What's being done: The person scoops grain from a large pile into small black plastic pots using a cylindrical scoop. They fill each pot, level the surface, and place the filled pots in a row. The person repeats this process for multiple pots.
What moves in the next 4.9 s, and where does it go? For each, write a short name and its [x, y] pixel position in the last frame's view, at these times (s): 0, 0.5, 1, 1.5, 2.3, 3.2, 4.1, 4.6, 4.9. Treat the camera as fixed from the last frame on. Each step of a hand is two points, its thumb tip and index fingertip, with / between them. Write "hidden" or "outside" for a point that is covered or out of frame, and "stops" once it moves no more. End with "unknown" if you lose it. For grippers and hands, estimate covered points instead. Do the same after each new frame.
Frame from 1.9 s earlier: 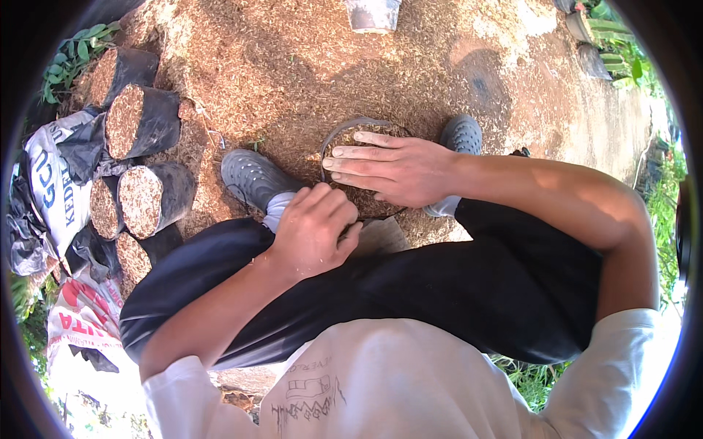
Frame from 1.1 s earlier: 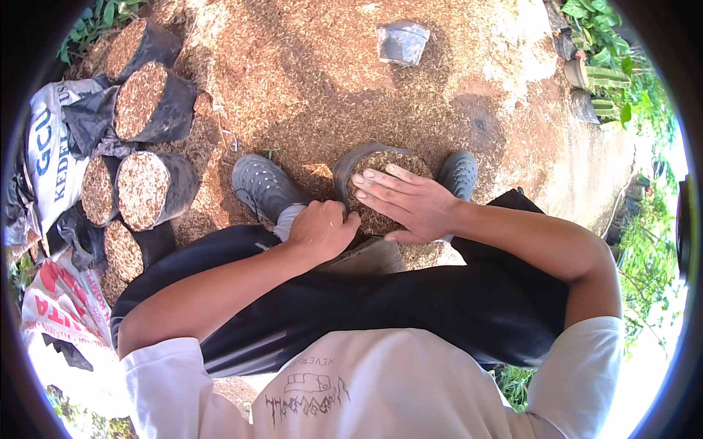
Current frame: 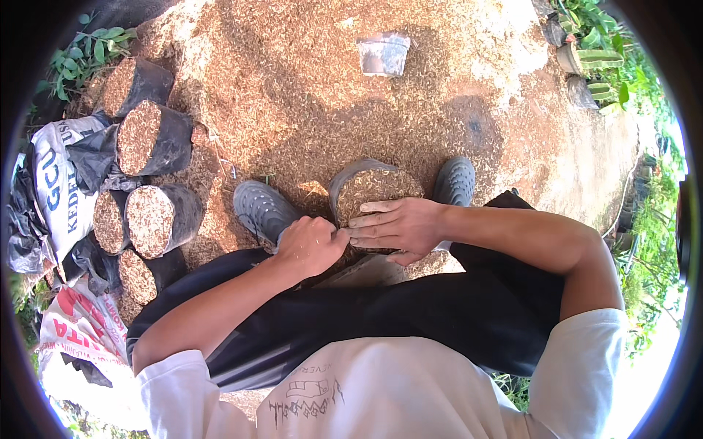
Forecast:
grey cylindrical scoop: [382, 55] [382, 55] [376, 55] [380, 54] [344, 72] [410, 171] [423, 175] [454, 142] [452, 143]
left hand: [337, 231]/[325, 242] [340, 195]/[321, 217] [293, 132]/[285, 121] [289, 135]/[285, 117] [280, 136]/[270, 114] [306, 140]/[309, 123] [330, 137]/[338, 121] [402, 237]/[406, 190] [411, 205]/[397, 162]
right hand: [387, 259]/[351, 238] [372, 234]/[343, 202] [385, 32]/[394, 48] [362, 72]/[375, 41] [342, 70]/[358, 49] [433, 212]/[411, 146] [449, 210]/[426, 149] [467, 154]/[473, 101] [465, 151]/[473, 103]

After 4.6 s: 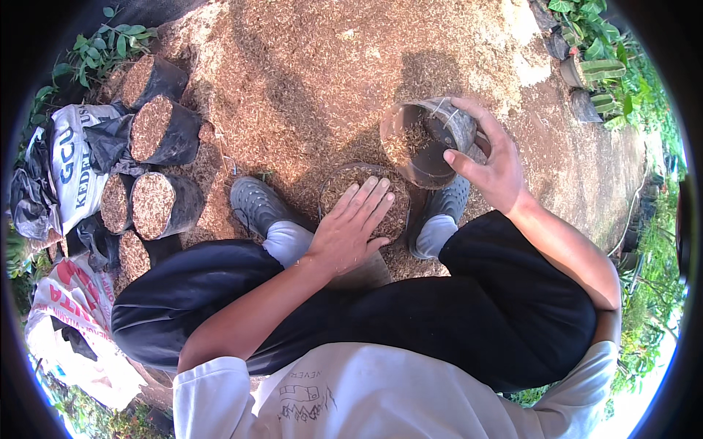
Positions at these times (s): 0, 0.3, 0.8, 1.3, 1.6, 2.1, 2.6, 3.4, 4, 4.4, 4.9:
black plastic pot filled with grain: [364, 204] [364, 204] [364, 204] [364, 204] [364, 204] [366, 205] [368, 203] hidden [155, 425] [208, 369] [209, 358]
grey cylindrical scoop: [427, 140] [428, 142] [438, 124] [416, 123] [352, 54] stops
left hand: [388, 242]/[393, 196] [397, 210]/[385, 168] [419, 227]/[419, 180] [373, 219]/[375, 172] [334, 197]/[312, 161] [325, 205]/[314, 209] [327, 195]/[319, 201] unknown
right hand: [447, 155]/[453, 104] [446, 153]/[455, 107] [458, 134]/[472, 96] [430, 120]/[427, 120] [401, 125]/[401, 131] [408, 214]/[422, 228] [415, 200]/[425, 214] unknown

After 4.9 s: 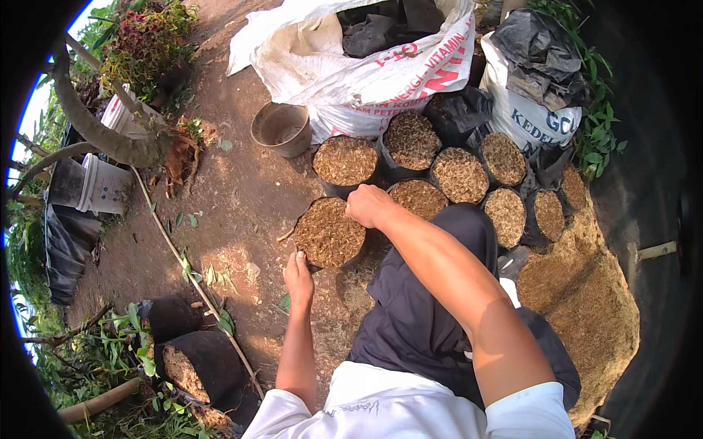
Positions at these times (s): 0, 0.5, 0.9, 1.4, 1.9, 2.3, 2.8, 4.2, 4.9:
black plastic pot filled with grain: [331, 234] [284, 193] [288, 173] [292, 168] stops
empty black plastic bag: [546, 167] [546, 167] [546, 167] [546, 167] [546, 167] [546, 167] hidden [554, 192] [553, 178]
left hand: [298, 253]/[303, 260] [249, 194]/[250, 200] [255, 168]/[255, 176] [289, 185]/[274, 168] [296, 184]/[272, 169] [362, 154]/[359, 129] [602, 216]/[605, 208] [523, 197]/[535, 182] [463, 135]/[462, 124]
right hand: [351, 207]/[357, 209] [318, 187]/[320, 189] [315, 182]/[324, 186] [333, 178]/[336, 161] [337, 191]/[352, 153] [392, 119]/[422, 90] [638, 263]/[645, 245] [555, 269]/[554, 262] [556, 290]/[554, 285]

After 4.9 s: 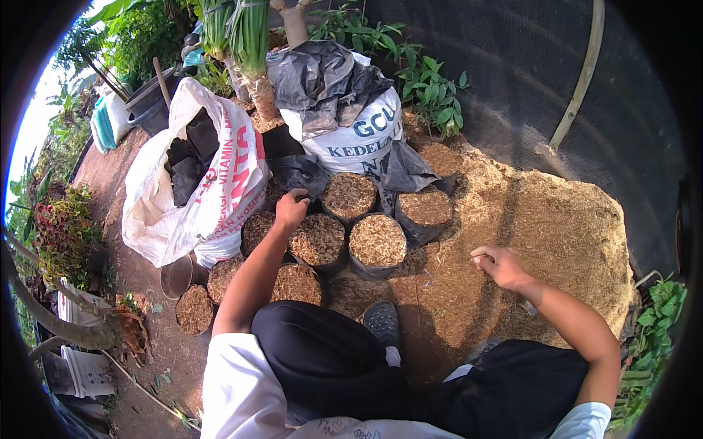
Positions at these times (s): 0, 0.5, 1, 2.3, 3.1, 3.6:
left hand: [308, 200]/[305, 191] [240, 206]/[206, 172] [205, 194]/[179, 191] [158, 179]/[151, 171] [179, 210]/[164, 204] [216, 202]/[199, 179]
right hand: [475, 259]/[474, 255] [407, 232]/[401, 218] [294, 238]/[289, 225] [317, 233]/[314, 228] [315, 238]/[310, 235] [227, 168]/[210, 160]

